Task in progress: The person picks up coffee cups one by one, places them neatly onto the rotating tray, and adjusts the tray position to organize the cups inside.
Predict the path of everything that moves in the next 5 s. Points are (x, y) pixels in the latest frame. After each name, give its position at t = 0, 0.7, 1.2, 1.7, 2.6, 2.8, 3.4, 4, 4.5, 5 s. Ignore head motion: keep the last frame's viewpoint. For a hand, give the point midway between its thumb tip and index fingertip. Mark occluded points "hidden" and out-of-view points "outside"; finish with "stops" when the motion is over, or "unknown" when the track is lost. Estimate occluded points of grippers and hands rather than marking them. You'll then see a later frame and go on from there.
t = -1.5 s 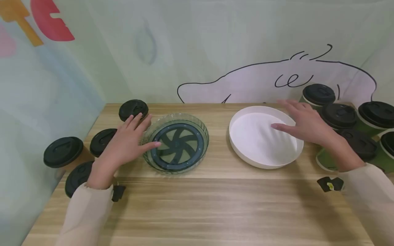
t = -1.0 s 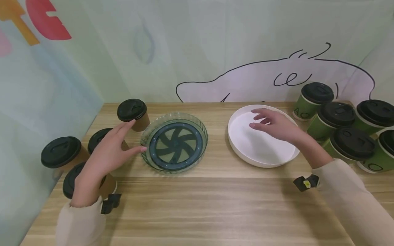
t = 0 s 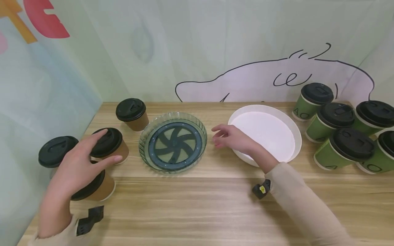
brown coffee cup with black lid: (90, 182) (90, 182) (90, 182) (90, 182) (89, 180) (90, 180) (98, 172) (111, 152) (123, 143) (135, 133)
left hand: (108, 143) (88, 156) (80, 170) (77, 170) (75, 168) (74, 168) (82, 159) (98, 140) (110, 129) (124, 119)

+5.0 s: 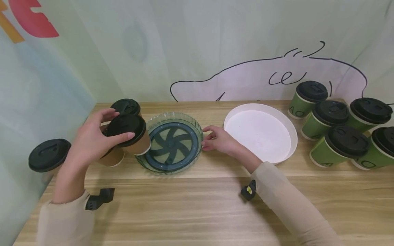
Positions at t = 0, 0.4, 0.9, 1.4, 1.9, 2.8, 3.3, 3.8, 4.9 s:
brown coffee cup with black lid: (129, 135) (136, 130) (140, 132) (141, 133) (142, 133) (143, 132) (149, 127) stops
left hand: (118, 120) (126, 117) (130, 120) (131, 122) (133, 122) (131, 122) (122, 124) (104, 129) (91, 134)

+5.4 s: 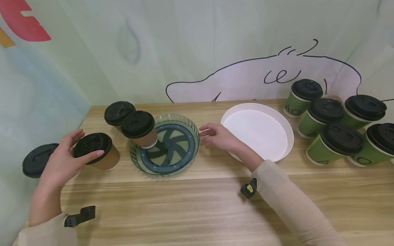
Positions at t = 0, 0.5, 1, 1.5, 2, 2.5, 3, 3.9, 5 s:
brown coffee cup with black lid: (97, 151) (98, 152) (97, 151) (97, 151) (97, 152) (98, 148) (107, 144) (125, 141) (133, 139)

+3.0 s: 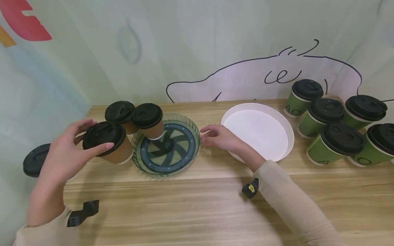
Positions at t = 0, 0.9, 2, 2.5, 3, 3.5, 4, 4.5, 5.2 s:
brown coffee cup with black lid: (108, 143) (126, 140) (133, 139) (134, 138) (134, 137) (134, 137) (134, 137) (135, 136) (138, 130)
left hand: (95, 129) (116, 128) (126, 127) unknown

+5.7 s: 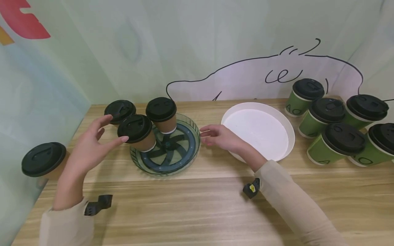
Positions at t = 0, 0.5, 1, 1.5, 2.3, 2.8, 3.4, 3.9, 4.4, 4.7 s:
left hand: (113, 124) (103, 126) (93, 128) (86, 131) (72, 135) (57, 140) (41, 145) (39, 150) stops

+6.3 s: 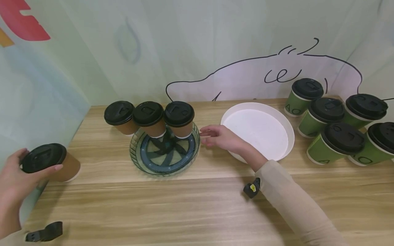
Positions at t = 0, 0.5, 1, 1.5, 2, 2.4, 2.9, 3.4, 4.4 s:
brown coffee cup with black lid: (51, 163) (52, 163) (56, 160) (61, 154) (75, 150) (84, 149) (87, 149) (92, 143) (115, 136)
left hand: (37, 157) (38, 157) (41, 155) (47, 148) (61, 143) (70, 142) (75, 142) (80, 135) (105, 128)

